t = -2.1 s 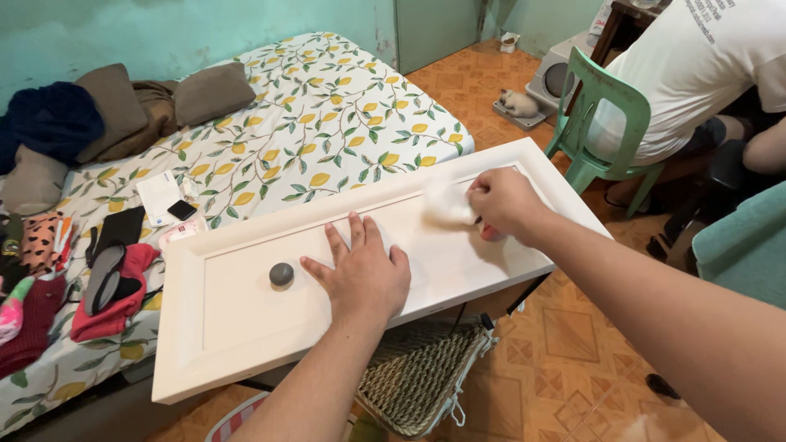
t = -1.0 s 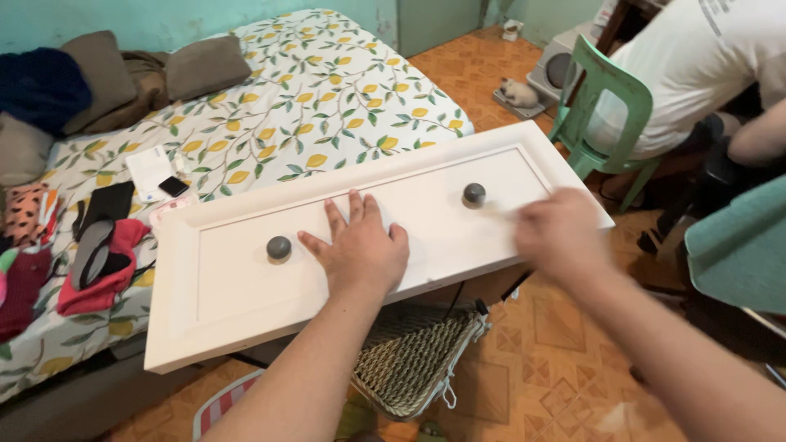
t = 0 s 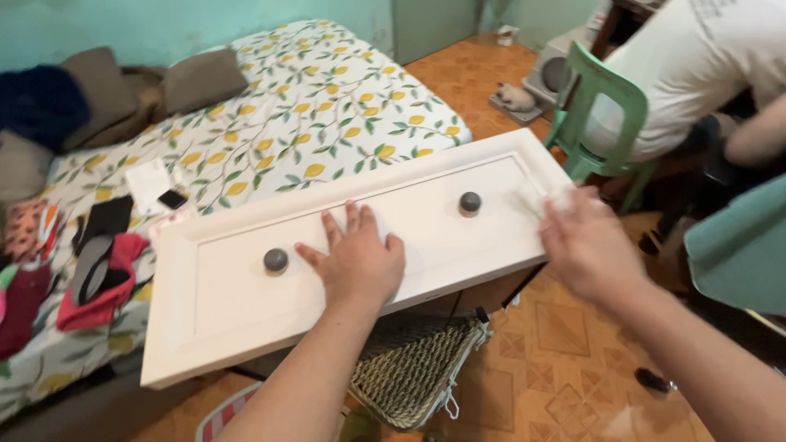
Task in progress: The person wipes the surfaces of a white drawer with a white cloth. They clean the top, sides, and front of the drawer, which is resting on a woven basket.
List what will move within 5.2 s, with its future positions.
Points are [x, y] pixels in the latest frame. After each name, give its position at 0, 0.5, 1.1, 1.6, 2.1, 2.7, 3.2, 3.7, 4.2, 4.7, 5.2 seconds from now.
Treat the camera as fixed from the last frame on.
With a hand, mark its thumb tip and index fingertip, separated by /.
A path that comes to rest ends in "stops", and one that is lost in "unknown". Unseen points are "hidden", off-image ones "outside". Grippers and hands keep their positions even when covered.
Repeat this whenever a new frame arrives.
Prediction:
white cloth: [540, 200] [496, 153] [391, 180] [391, 192] [384, 268] [419, 255] [347, 244] [441, 251] [432, 231] [423, 212] [451, 182]
left hand: [390, 239]/[359, 207] [390, 239]/[359, 209] [383, 244]/[348, 202] [375, 257]/[364, 213] [312, 218]/[312, 187] [306, 221]/[306, 193] [303, 221]/[302, 192] [301, 221]/[300, 194] [305, 221]/[305, 193] stops
right hand: [541, 226]/[545, 201] [512, 166]/[504, 143] [408, 204]/[412, 161] [410, 211]/[409, 185] [380, 287]/[405, 253] [404, 273]/[413, 254] [367, 257]/[350, 218] [403, 272]/[435, 244] [370, 277]/[398, 258] [393, 225]/[424, 197] [419, 215]/[436, 212]

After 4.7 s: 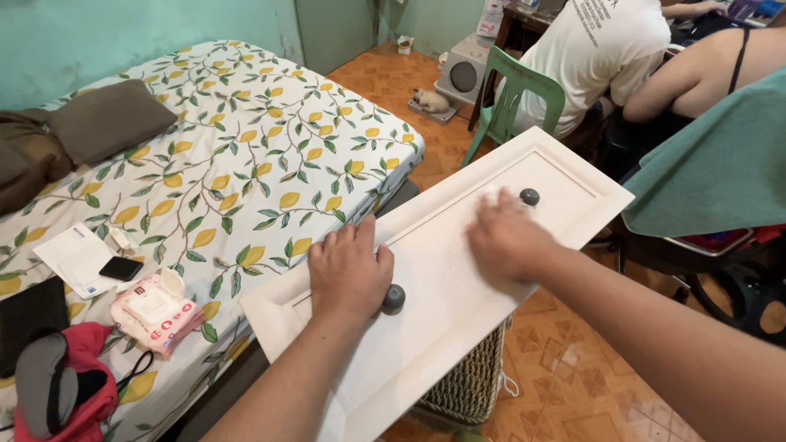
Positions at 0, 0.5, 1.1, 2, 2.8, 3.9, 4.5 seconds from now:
white drawer with two grey knobs: [459, 249] [461, 247] [459, 246] [459, 241] [463, 246] [475, 246] [499, 230]
white cloth: [489, 211] [485, 180] [458, 184] [458, 201] [418, 185] [533, 264] [502, 268]
left hand: [380, 247]/[365, 220] [381, 248]/[367, 220] [382, 247]/[367, 217] [384, 243]/[369, 213] [385, 248]/[366, 221] [413, 233]/[366, 250] [448, 254]/[425, 223]
right hand: [467, 230]/[478, 198] [465, 216]/[470, 210] [436, 212]/[445, 208] [458, 228]/[448, 201] [426, 217]/[425, 217] [504, 294]/[526, 260] [502, 291]/[500, 259]

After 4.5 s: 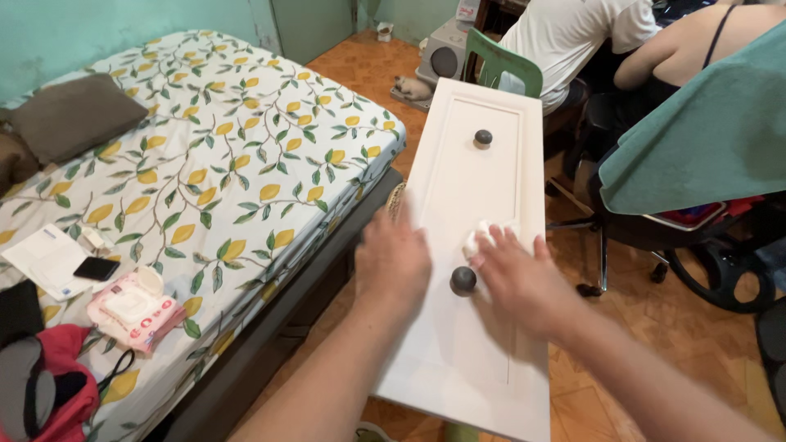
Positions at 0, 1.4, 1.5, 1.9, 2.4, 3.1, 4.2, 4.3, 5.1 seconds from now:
white drawer with two grey knobs: [473, 203] [474, 215] [475, 213] [485, 210] [485, 204] [486, 204] [474, 225] [472, 225] [469, 218]
white cloth: [479, 241] [519, 209] [509, 212] [501, 173] [495, 158] [497, 265] [492, 343] [498, 323] [531, 385]
left hand: [425, 229]/[402, 201] [473, 309]/[469, 268] [474, 309]/[471, 270] [478, 304]/[471, 276] [480, 299]/[470, 273] [478, 291]/[468, 265] [480, 302]/[471, 281] stops
right hand: [479, 262]/[478, 233] [512, 242]/[509, 210] [502, 236]/[507, 214] [494, 210]/[492, 183] [490, 184]/[494, 157] [489, 301]/[483, 258] [455, 394]/[490, 349] [453, 366]/[491, 327] [503, 440]/[529, 393]

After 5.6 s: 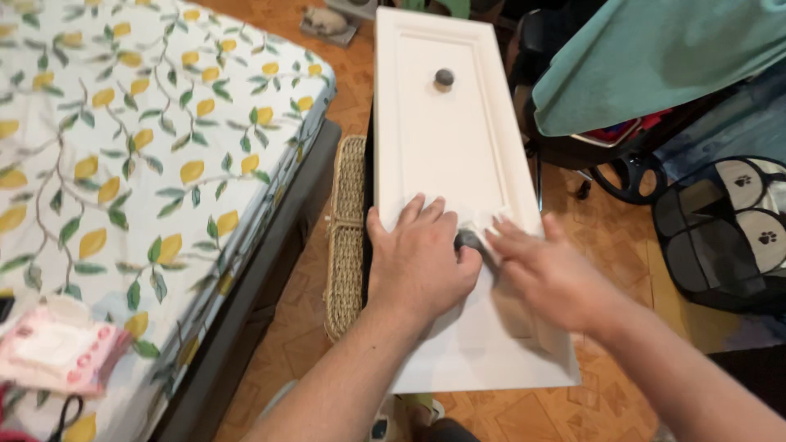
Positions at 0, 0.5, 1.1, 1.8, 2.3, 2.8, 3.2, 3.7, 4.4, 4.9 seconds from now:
white drawer with two grey knobs: [453, 163] [456, 159] [471, 164] [466, 176] [457, 166] stops
white cloth: [491, 231] [455, 141] [383, 160] [401, 274] [373, 279] [375, 298] [368, 364] [405, 317] [420, 381] [498, 343]
left hand: [461, 248]/[446, 222] [462, 245]/[445, 212] [400, 193]/[386, 176] [365, 193]/[383, 182] [393, 183]/[398, 187] [392, 184]/[397, 199] [393, 187]/[395, 205] [385, 182]/[382, 194] stops
right hand: [501, 256]/[486, 231] [446, 180]/[450, 158] [404, 212]/[394, 163] [421, 331]/[397, 276] [393, 311]/[376, 273] [403, 337]/[405, 274] [405, 393]/[403, 326] [417, 353]/[422, 308] [460, 402]/[438, 344] [496, 379]/[487, 344]

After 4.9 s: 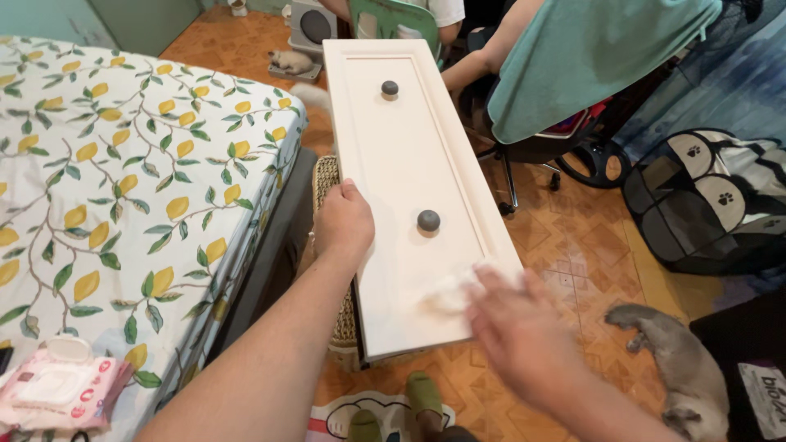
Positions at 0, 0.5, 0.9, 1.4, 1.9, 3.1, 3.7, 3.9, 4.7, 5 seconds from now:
white cloth: [459, 293] [407, 296] [374, 341] [370, 355] [352, 330] [449, 307] [412, 294] [421, 293] [422, 295] [498, 288]
right hand: [462, 323]/[451, 297] [424, 311]/[420, 271] [409, 345]/[390, 299] [404, 342]/[395, 300] [367, 343]/[376, 286] [469, 306]/[463, 282] [428, 324]/[422, 300] [426, 339]/[437, 298] [415, 355]/[431, 300] [475, 345]/[498, 289]

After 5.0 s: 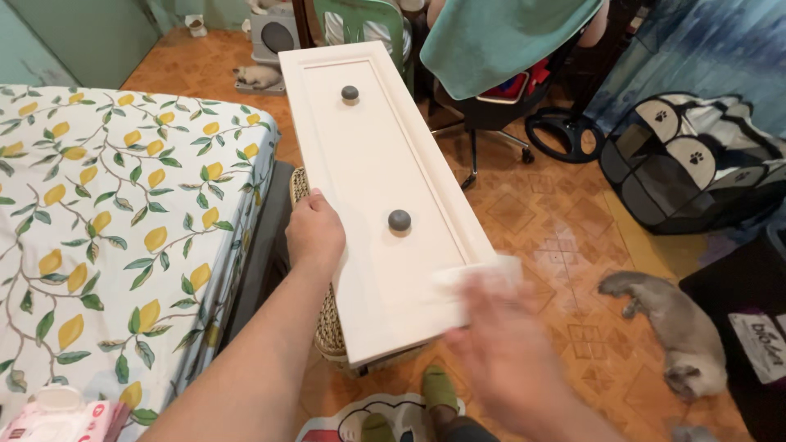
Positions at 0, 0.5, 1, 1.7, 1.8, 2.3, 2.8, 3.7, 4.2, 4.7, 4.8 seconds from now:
white cloth: [469, 277] [446, 287] [399, 295] [419, 279] [436, 278] [370, 305] [443, 281] [448, 280] [461, 277] [453, 265] [456, 271]
right hand: [453, 336]/[470, 278] [442, 336]/[454, 282] [396, 360]/[404, 305] [434, 313]/[429, 282] [444, 326]/[443, 285] [414, 367]/[377, 318] [461, 325]/[459, 286] [465, 322]/[466, 274] [470, 336]/[471, 279] [459, 324]/[462, 264] [465, 328]/[469, 274]

